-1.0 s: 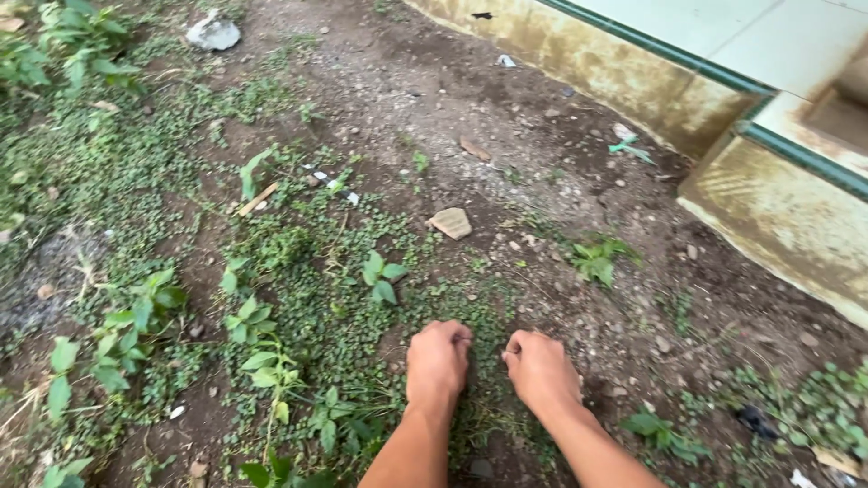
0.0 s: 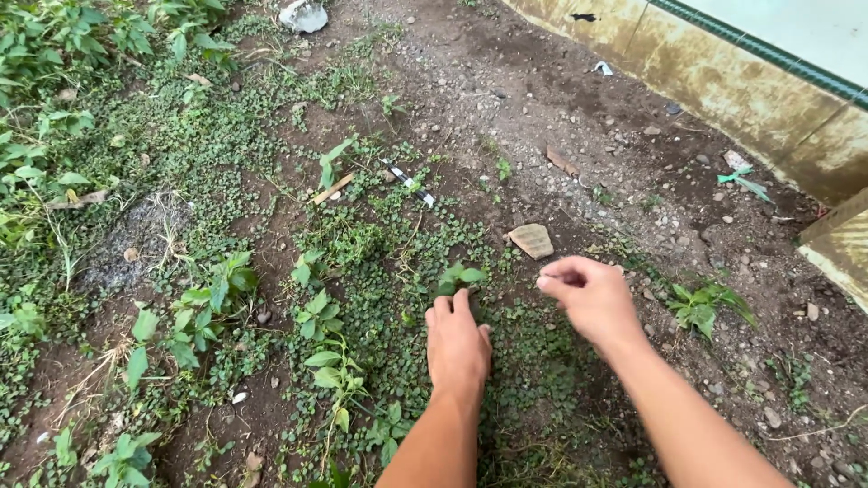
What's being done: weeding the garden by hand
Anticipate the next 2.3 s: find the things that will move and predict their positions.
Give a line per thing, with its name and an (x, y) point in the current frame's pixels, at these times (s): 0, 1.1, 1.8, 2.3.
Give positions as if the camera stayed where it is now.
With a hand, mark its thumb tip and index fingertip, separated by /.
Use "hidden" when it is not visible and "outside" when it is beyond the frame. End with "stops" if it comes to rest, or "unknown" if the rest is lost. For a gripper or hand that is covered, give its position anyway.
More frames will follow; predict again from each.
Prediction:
left hand: (485, 329)/(461, 293) (479, 315)/(470, 282) (562, 279)/(554, 271) (550, 281)/(537, 271)
right hand: (538, 285)/(543, 275) (536, 327)/(529, 328) (569, 262)/(577, 246) (554, 279)/(559, 260)

